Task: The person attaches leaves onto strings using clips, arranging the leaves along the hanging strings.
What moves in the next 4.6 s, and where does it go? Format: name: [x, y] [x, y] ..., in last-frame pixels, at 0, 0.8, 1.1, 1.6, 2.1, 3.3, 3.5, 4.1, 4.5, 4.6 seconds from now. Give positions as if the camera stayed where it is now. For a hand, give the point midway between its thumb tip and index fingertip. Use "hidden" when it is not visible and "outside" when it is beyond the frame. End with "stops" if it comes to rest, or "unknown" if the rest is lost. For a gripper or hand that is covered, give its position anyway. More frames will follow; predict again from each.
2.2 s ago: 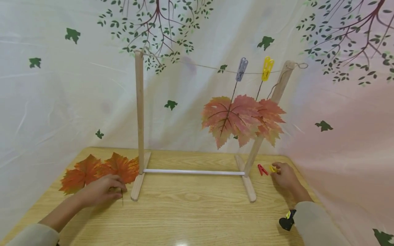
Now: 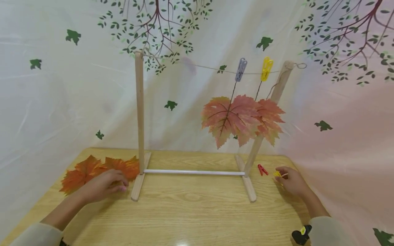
orange maple leaf: [121, 167] [121, 158] [118, 160] [103, 179] [120, 182] [162, 169] [163, 169] [167, 170] [170, 161] [172, 158]
yellow clothespin: [278, 174] [278, 171] [276, 171] [265, 172] [248, 175] [220, 164] [217, 161] [210, 136] [210, 119] [212, 112]
left hand: [129, 189] [125, 175] [122, 171] [121, 167] [132, 164] [166, 145] [168, 143] [174, 140] [177, 133] [178, 129]
right hand: [276, 173] [276, 169] [274, 169] [264, 171] [246, 174] [218, 165] [215, 162] [208, 138] [209, 120] [211, 113]

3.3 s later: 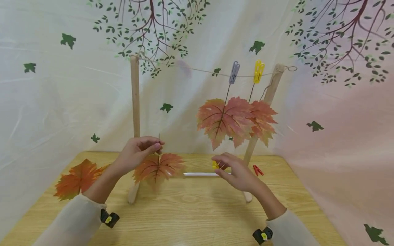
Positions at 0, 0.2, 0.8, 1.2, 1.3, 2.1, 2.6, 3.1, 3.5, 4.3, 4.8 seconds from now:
orange maple leaf: [158, 169] [160, 170] [164, 170] [166, 162] [168, 159] [177, 139] [181, 130] [184, 126] [186, 124] [188, 124] [191, 122]
yellow clothespin: [215, 165] [213, 161] [205, 137] [205, 120] [207, 113] [209, 75] [206, 57] [209, 60] [207, 60] [206, 64] [205, 68]
left hand: [162, 147] [164, 145] [170, 142] [173, 135] [174, 131] [187, 107] [190, 96] [194, 93] [198, 91] [200, 91] [202, 89]
right hand: [214, 166] [211, 163] [204, 139] [204, 122] [206, 115] [210, 71] [207, 51] [209, 54] [208, 54] [207, 58] [206, 61]

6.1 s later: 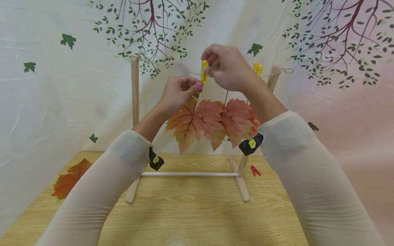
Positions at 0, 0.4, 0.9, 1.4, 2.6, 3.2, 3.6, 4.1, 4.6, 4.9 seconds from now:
left hand: [203, 86] [202, 86] [203, 85] [200, 87] [168, 104] [140, 124] [119, 140] [101, 159] [91, 181] [86, 191]
right hand: [204, 65] [203, 64] [202, 64] [204, 64] [270, 60] [300, 94] [286, 123] [272, 151] [263, 166] [257, 170]

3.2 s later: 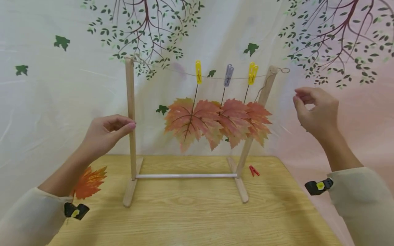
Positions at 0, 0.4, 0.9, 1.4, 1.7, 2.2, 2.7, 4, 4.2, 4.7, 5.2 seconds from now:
orange maple leaf: [88, 182] [88, 182] [88, 182] [88, 182] [88, 182] [84, 181] [93, 180] stops
left hand: [136, 126] [115, 142] [97, 162] [87, 184] [82, 194] [83, 200] [95, 200] [101, 207] [100, 210] stops
right hand: [297, 93] [284, 123] [270, 151] [261, 166] [256, 171] [252, 172] [253, 178] stops

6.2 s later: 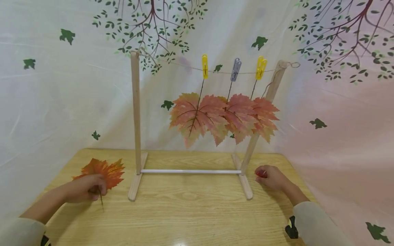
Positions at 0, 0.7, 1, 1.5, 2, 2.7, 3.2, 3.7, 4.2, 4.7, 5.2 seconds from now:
orange maple leaf: [100, 174] [101, 173] [100, 172] [99, 176] [84, 190] [100, 187] [120, 181] [134, 174] [143, 162] [154, 142] [155, 128]
red clothespin: [261, 174] [261, 174] [261, 174] [262, 174] [259, 172] [247, 173] [234, 172] [224, 169] [218, 162] [211, 145] [207, 114]
left hand: [104, 196] [111, 183] [108, 190] [109, 186] [109, 175] [116, 166] [130, 158] [141, 149] [151, 135] [158, 115] [161, 100]
right hand: [256, 177] [256, 176] [256, 177] [258, 176] [255, 171] [243, 176] [231, 176] [221, 170] [216, 163] [210, 145] [208, 114]

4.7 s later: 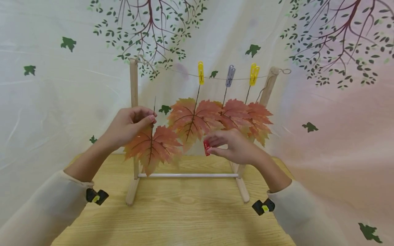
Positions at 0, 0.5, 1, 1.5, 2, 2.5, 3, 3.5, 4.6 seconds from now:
orange maple leaf: [152, 145] [153, 132] [157, 125] [161, 122] [163, 119] [163, 119] [164, 119] [169, 117] [174, 115]
red clothespin: [207, 148] [203, 118] [200, 86] [189, 62] [178, 55] [177, 57] [177, 60] [178, 64] [179, 67]
left hand: [156, 118] [159, 104] [162, 94] [168, 89] [171, 90] [170, 91] [171, 92] [175, 88] [178, 85]
right hand: [207, 148] [204, 118] [202, 83] [190, 59] [179, 50] [178, 52] [178, 55] [178, 58] [180, 61]

